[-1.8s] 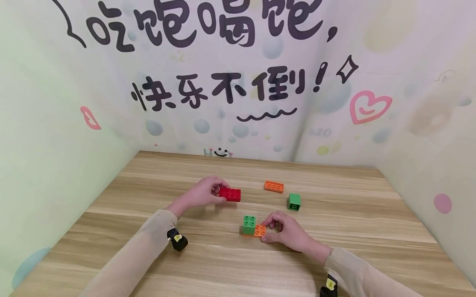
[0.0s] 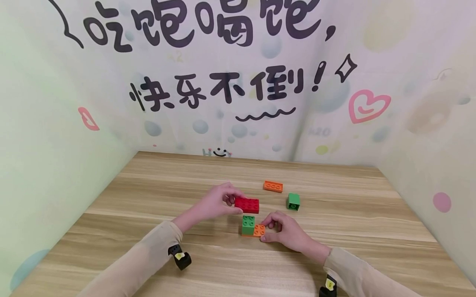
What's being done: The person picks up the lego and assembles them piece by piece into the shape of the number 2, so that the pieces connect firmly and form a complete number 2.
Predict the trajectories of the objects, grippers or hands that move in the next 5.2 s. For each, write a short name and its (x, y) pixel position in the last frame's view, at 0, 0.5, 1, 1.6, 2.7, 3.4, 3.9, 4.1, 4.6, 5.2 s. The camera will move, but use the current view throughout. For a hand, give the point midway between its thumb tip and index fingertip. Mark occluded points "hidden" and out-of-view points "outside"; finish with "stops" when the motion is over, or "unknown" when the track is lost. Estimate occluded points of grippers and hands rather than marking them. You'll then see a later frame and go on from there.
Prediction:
red rectangular lego brick: (247, 205) (251, 210) (254, 212) (255, 216) stops
left hand: (243, 205) (247, 210) (250, 212) (252, 216) stops

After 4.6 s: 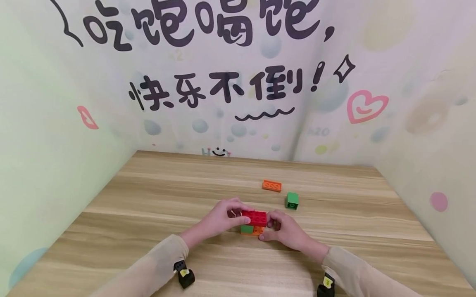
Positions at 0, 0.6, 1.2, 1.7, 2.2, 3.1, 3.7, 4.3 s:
right hand: (262, 232) (262, 232) (276, 202) (291, 185) (291, 188) (290, 198) stops

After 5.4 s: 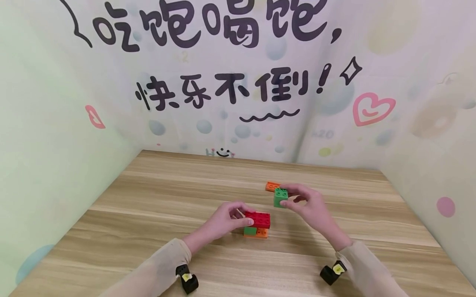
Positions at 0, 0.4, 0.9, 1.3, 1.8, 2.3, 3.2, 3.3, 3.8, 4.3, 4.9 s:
green square lego brick: (281, 198) (277, 200) (271, 204) (269, 208) stops
right hand: (280, 195) (276, 197) (270, 201) (268, 205) stops

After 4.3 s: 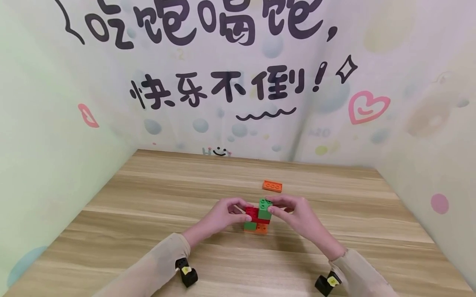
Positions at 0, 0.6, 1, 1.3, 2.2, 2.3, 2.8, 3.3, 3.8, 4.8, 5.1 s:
right hand: (265, 204) (264, 205) (264, 205) (265, 205) (275, 181) (277, 177) (276, 167) (269, 172) (265, 176) (263, 184) (266, 181)

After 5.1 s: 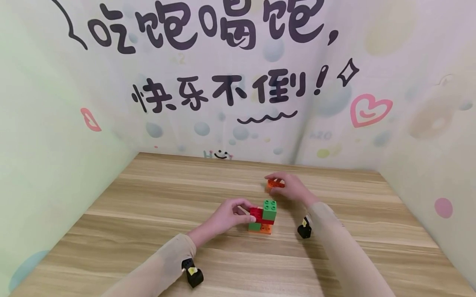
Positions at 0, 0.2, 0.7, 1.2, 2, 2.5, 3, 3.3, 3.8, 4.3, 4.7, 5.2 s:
flat orange lego plate: (275, 184) (278, 180) (277, 179) (277, 181) (277, 183) (278, 184) (280, 183) (279, 183) (272, 185) (269, 188) (267, 192) (266, 196)
right hand: (267, 184) (269, 181) (269, 179) (270, 181) (274, 181) (275, 183) (279, 183) (278, 180) (274, 182) (272, 187) (271, 191) (270, 195)

